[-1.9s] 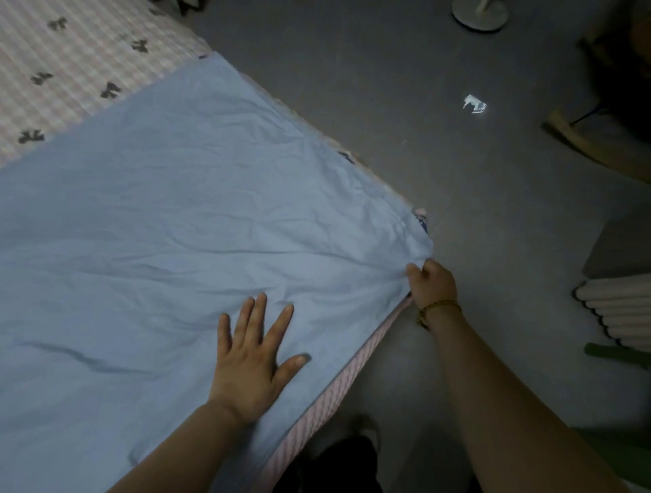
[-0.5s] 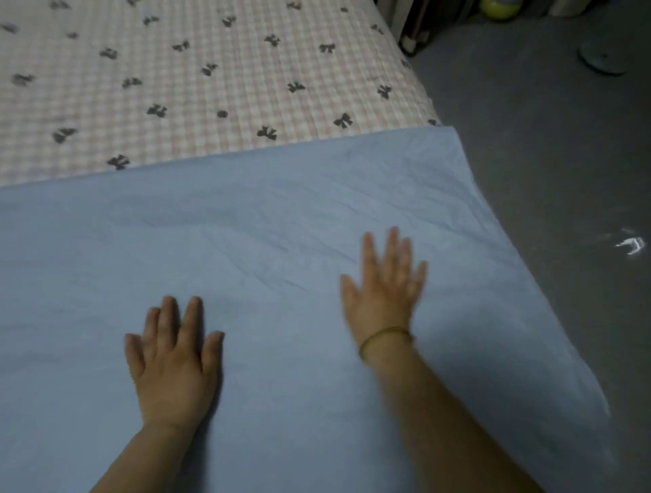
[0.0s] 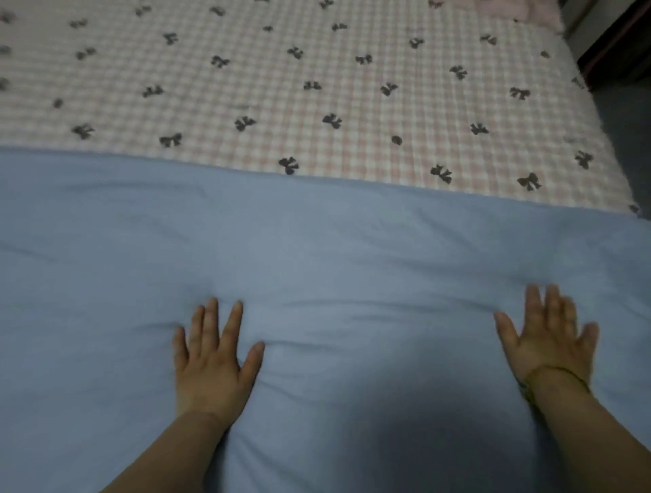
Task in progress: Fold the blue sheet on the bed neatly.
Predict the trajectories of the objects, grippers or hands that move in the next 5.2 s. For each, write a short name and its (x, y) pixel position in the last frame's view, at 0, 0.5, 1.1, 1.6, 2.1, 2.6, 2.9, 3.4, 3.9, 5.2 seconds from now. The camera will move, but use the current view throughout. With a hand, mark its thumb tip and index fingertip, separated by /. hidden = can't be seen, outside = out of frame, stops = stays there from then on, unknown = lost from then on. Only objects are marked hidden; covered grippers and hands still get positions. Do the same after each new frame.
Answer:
light blue sheet: (295, 325) (295, 325) (295, 325) outside outside outside outside outside outside outside
left hand: (258, 329)/(234, 310) (145, 429)/(140, 385) outside outside outside outside outside outside outside outside
right hand: (499, 308)/(529, 281) (374, 325)/(403, 302) outside outside outside outside outside outside outside outside

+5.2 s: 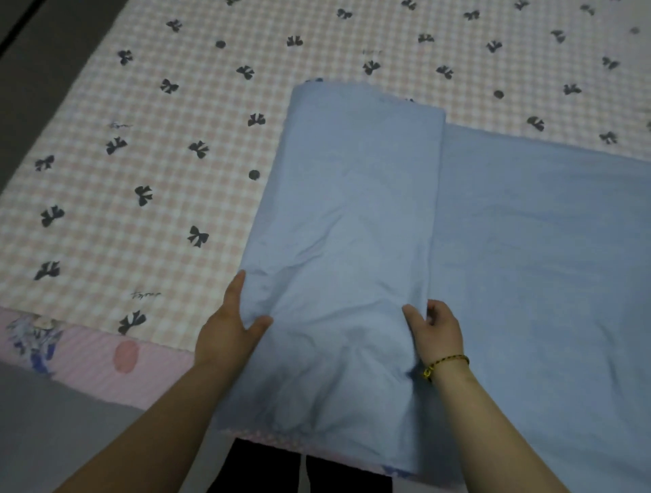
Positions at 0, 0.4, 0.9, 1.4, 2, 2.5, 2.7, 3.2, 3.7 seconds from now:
light blue sheet: (417, 274) (407, 286) (389, 255) (383, 234) (355, 222) (552, 289) (613, 299) (596, 317) (586, 329)
left hand: (269, 312)/(236, 266) (259, 342)/(226, 298) (304, 213)/(284, 179) (270, 272)/(248, 255) (242, 307)/(217, 261) (500, 364)/(497, 308) (647, 395)/(637, 336) (647, 427)/(614, 395) (517, 356)/(475, 329)
right hand: (403, 305)/(409, 305) (392, 373)/(407, 361) (419, 189)/(441, 171) (275, 178)/(304, 139) (289, 176)/(283, 136) (503, 148)/(498, 81) (598, 168)/(604, 103) (605, 235)/(640, 204) (585, 272)/(604, 226)

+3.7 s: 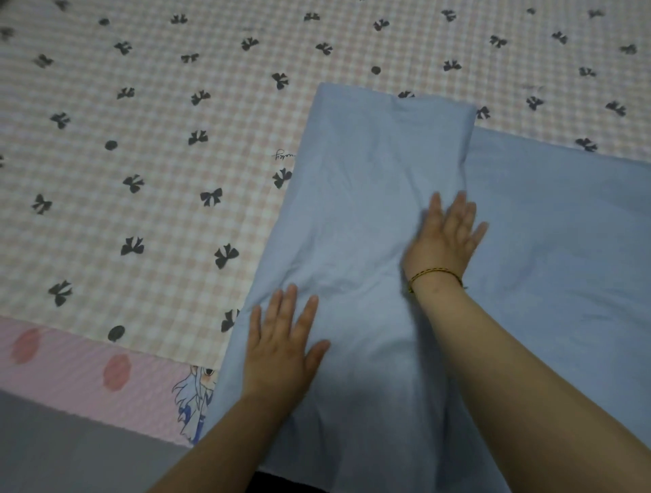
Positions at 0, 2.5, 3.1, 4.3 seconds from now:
light blue sheet: (407, 295) (591, 345) outside (621, 317)
left hand: (320, 320)/(302, 297) (491, 427)/(472, 329) outside (485, 404)/(446, 354)
right hand: (420, 238)/(438, 190) (515, 126)/(522, 45) outside (461, 273)/(482, 211)

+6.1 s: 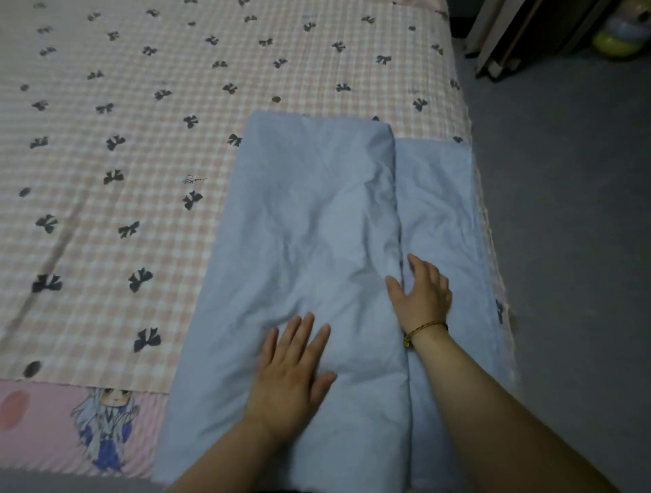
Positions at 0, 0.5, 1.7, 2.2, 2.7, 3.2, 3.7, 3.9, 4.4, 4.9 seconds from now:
light blue sheet: (331, 290) (330, 289) (309, 282) (314, 261) (318, 249) (313, 277) (304, 280) (306, 282) (300, 291) (296, 358)
left hand: (334, 353)/(325, 328) (378, 394)/(376, 357) (290, 328)/(286, 320) (288, 259)/(288, 213) (293, 249)/(286, 239) (288, 268)/(285, 229) (287, 448)/(305, 427) (232, 448)/(233, 407) (186, 459)/(181, 444) outside
right hand: (389, 275)/(411, 252) (466, 335)/(485, 324) (305, 381)/(308, 361) (352, 214)/(387, 192) (314, 173)/(324, 153) (363, 294)/(376, 260) (329, 483)/(328, 471) (398, 446)/(410, 428) outside/(371, 435) outside

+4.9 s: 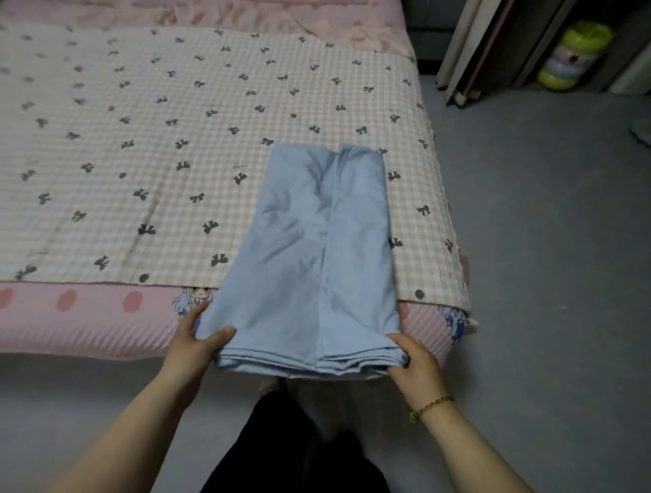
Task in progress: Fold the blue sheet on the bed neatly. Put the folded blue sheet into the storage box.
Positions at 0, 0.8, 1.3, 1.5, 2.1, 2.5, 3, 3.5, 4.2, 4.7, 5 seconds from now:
light blue sheet: (315, 264) (327, 202) (325, 215) (325, 215) (325, 215) (329, 211) (298, 161) (219, 268) outside outside outside
left hand: (233, 328)/(218, 301) (267, 151)/(259, 148) (321, 167)/(312, 160) (324, 168)/(316, 154) (307, 170)/(281, 149) (294, 171)/(274, 155) (289, 117)/(266, 107) (163, 266)/(94, 291) outside outside outside
right hand: (386, 362)/(375, 335) (368, 155)/(381, 163) (329, 160)/(347, 146) (326, 170)/(343, 155) (349, 175)/(374, 156) (358, 180)/(380, 166) (290, 120)/(291, 81) (192, 213)/(152, 166) outside outside outside

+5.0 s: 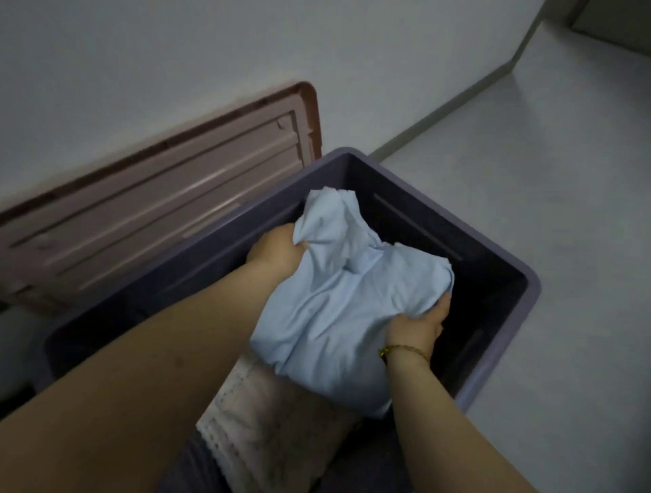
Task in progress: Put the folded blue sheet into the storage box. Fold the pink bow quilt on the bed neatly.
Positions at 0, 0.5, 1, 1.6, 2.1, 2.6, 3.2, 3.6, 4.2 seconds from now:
light blue sheet: (346, 300) (344, 307) (343, 315) (347, 314) (347, 314) hidden hidden hidden hidden
left hand: (307, 235)/(301, 230) (339, 298)/(330, 264) (342, 294)/(332, 265) (298, 316)/(295, 296) unknown
right hand: (408, 314)/(445, 286) (357, 304)/(384, 284) (352, 312)/(374, 304) (360, 306)/(380, 283) unknown

